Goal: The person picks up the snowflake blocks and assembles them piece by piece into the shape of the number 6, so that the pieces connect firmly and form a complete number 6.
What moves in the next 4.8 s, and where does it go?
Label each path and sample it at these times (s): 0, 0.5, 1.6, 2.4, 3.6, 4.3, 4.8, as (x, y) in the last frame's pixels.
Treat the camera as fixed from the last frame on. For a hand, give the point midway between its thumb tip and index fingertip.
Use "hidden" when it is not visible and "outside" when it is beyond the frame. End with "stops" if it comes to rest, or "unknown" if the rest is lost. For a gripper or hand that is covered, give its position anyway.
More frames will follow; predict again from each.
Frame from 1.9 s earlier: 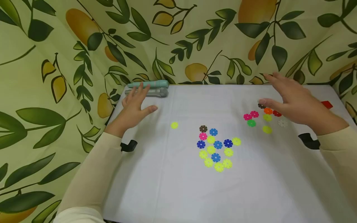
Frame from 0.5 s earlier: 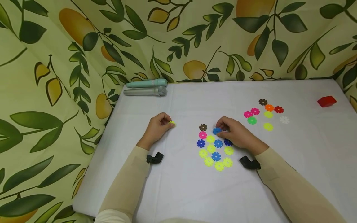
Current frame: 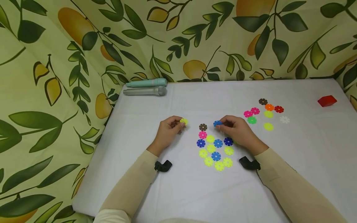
yellow snowflake block: (184, 121) (194, 123) (205, 128) (205, 129) (192, 120) (193, 121) (195, 123)
light blue snowflake block: (218, 123) (215, 124) (213, 126) (210, 128) (195, 114) (198, 120) (200, 123)
brown snowflake block: (203, 127) (203, 127) (203, 127) (203, 127) (204, 127) (208, 118) (206, 121)
left hand: (186, 124) (196, 125) (206, 130) (206, 130) (191, 118) (194, 121) (196, 123)
right hand: (220, 128) (219, 126) (219, 128) (216, 129) (208, 128) (213, 120) (212, 122)

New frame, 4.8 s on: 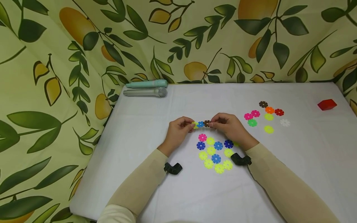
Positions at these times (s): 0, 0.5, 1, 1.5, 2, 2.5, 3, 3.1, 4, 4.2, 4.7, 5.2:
brown snowflake block: (207, 123) (207, 124) (207, 123) (208, 121) (206, 124) (207, 120) (207, 124) (207, 126) (206, 125) (207, 125) (206, 125) (214, 116)
right hand: (212, 124) (212, 125) (213, 124) (213, 121) (211, 124) (213, 122) (211, 128) (210, 129) (211, 125) (211, 125) (211, 125) (218, 117)

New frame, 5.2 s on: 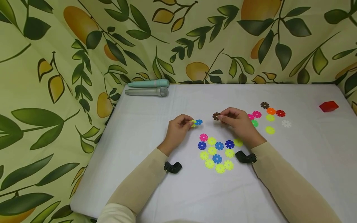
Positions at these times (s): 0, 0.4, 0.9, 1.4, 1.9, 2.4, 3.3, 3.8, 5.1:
light blue snowflake block: (199, 122) (202, 125) (202, 124) (203, 125) (201, 123) (202, 125) (202, 128) (193, 120) (191, 122)
brown snowflake block: (216, 116) (209, 123) (209, 122) (208, 124) (211, 120) (209, 125) (207, 127) (191, 114) (191, 116)
right hand: (220, 117) (215, 124) (214, 123) (213, 126) (216, 122) (214, 127) (212, 128) (212, 139) (222, 140)

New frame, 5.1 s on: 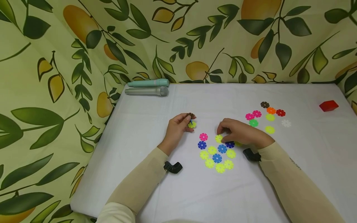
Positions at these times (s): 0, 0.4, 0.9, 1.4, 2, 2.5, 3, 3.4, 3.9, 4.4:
light blue snowflake block: (191, 121) (196, 125) (197, 127) (199, 128) (195, 126) (193, 124) (193, 125) hidden hidden hidden
brown snowflake block: (191, 116) (197, 120) (200, 123) (201, 124) (201, 124) (193, 117) (188, 119) (188, 119) (188, 120) (192, 125)
yellow snowflake block: (219, 138) (217, 131) (214, 120) (209, 121) (205, 124) (194, 114) (187, 116) (192, 118) (193, 118) (198, 123)
pink snowflake block: (204, 137) (204, 137) (204, 137) (204, 137) (204, 137) (204, 137) (205, 138) (207, 135) (209, 124) (206, 123)
left hand: (194, 116) (199, 121) (201, 124) (203, 125) (202, 125) (193, 118) (194, 115) (198, 117) (199, 120) (203, 124)
right hand: (222, 140) (220, 132) (219, 122) (215, 122) (211, 126) (207, 130) (207, 138) (210, 135) (214, 125) (213, 125)

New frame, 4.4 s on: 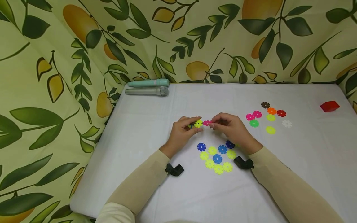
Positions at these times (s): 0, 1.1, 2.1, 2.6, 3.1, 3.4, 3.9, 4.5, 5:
yellow snowflake block: hidden hidden (204, 127) (207, 126) hidden hidden hidden hidden (212, 125)
light blue snowflake block: hidden hidden (199, 127) (202, 126) (206, 126) (209, 126) (210, 128) (208, 127) (206, 126)
brown snowflake block: (192, 125) (194, 127) (194, 125) (197, 124) (202, 126) (204, 126) hidden hidden (200, 125)
pink snowflake block: (206, 123) (205, 125) (191, 115) (193, 117) (198, 120) (201, 121) (202, 124) (203, 128) (195, 117)
dark blue snowflake block: (201, 147) (201, 147) (201, 147) (203, 140) (208, 122) (209, 120) (208, 121) (208, 126) (196, 112)
left hand: (203, 124) (205, 127) (194, 115) (195, 117) (199, 121) (200, 124) (202, 125) (204, 129) (195, 119)
right hand: (213, 125) (210, 127) (203, 149) (205, 141) (213, 123) (215, 121) (214, 123) (214, 127) (216, 121)

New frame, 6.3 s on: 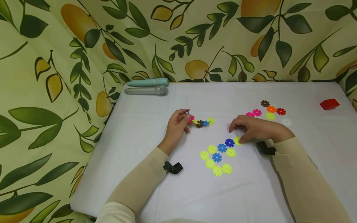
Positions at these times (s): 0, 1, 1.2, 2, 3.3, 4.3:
yellow snowflake block: (211, 121) (212, 112) (213, 117) (214, 127) hidden (214, 123)
light blue snowflake block: (205, 123) (207, 115) (208, 119) (207, 127) (209, 129) (208, 126)
pink snowflake block: (191, 118) (191, 117) (193, 117) (195, 122) (199, 126) (194, 122)
dark blue snowflake block: (187, 113) (185, 112) (188, 113) (197, 118) (203, 125) hidden
yellow snowflake block: (238, 141) (233, 133) (230, 125) (217, 117) (206, 122) (190, 113)
left hand: (192, 113) (189, 113) (192, 114) (201, 120) (207, 125) (196, 118)
right hand: (237, 139) (236, 134) (233, 126) (220, 120) (211, 125) (222, 115)

